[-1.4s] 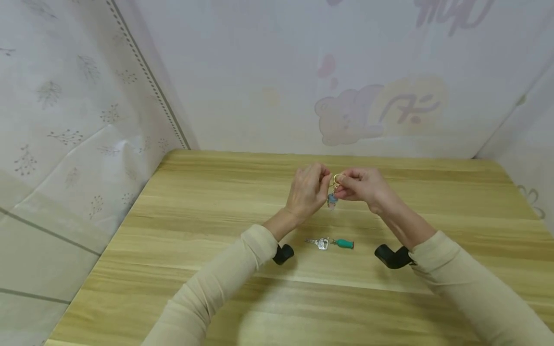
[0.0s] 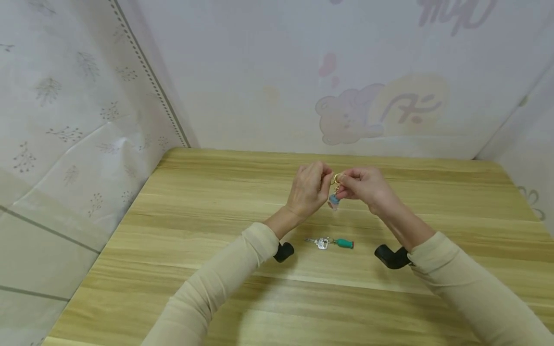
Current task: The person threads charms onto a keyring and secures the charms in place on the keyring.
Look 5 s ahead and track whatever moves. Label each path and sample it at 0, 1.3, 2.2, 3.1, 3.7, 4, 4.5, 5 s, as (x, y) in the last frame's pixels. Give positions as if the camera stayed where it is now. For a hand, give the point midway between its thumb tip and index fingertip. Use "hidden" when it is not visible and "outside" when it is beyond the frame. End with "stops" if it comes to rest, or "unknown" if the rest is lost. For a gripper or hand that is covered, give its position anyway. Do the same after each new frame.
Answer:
gold keyring bunch with key and blue-pink charm: (336, 189) (332, 182) (328, 176) (330, 184) (329, 180) (330, 181) (329, 176) (329, 177)
right hand: (332, 181) (329, 176) (328, 170) (329, 175) (329, 174) (328, 177) (329, 169) (329, 168)

